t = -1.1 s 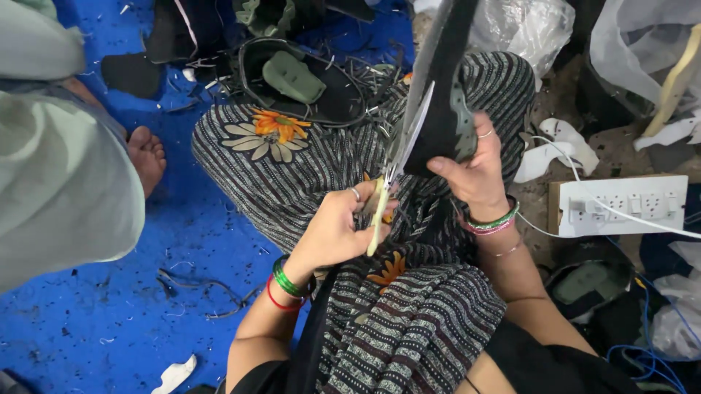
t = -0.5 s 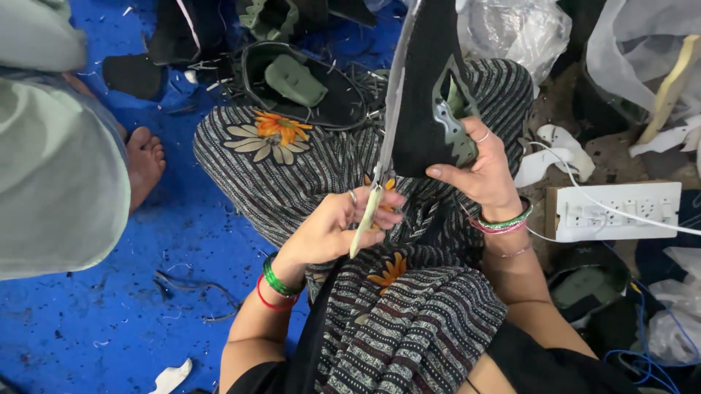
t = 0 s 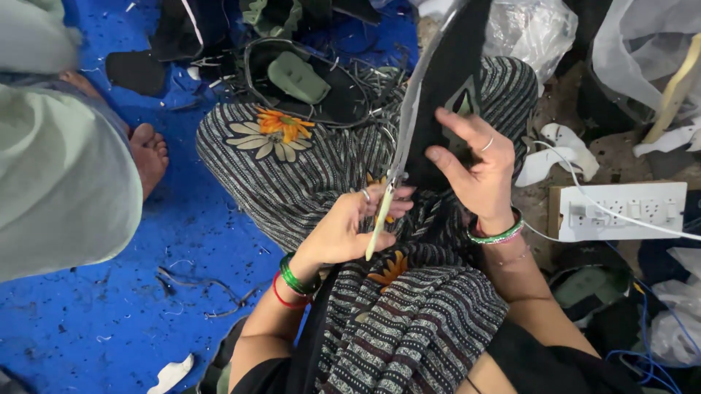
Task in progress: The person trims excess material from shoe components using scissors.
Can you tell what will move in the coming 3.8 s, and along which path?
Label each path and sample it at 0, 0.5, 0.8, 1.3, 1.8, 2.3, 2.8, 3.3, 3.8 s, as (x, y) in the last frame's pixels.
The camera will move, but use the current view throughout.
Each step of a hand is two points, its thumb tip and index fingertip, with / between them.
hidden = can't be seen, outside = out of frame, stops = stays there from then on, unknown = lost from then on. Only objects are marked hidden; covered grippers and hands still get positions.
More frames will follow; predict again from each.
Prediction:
scissors with pale yellow handles: (393, 177) (394, 182) (388, 173) (371, 170) (366, 164) (362, 159) (346, 156) (343, 134) (326, 134)
black shoe upper with green trim: (444, 93) (450, 95) (443, 101) (451, 99) (457, 102) (458, 103) (456, 106) (423, 81) (456, 106)
left hand: (393, 240)/(408, 190) (389, 250)/(410, 213) (385, 237)/(402, 207) (365, 241)/(384, 212) (358, 233)/(378, 210) (356, 222)/(371, 203) (334, 215)/(344, 205) (383, 167)/(373, 156) (384, 175)/(351, 153)
right hand: (430, 151)/(443, 114) (440, 149)/(456, 107) (432, 166)/(437, 124) (443, 159)/(442, 117) (447, 157)/(439, 111) (451, 154)/(438, 105) (453, 160)/(436, 111) (452, 126)/(446, 110) (491, 103)/(449, 83)

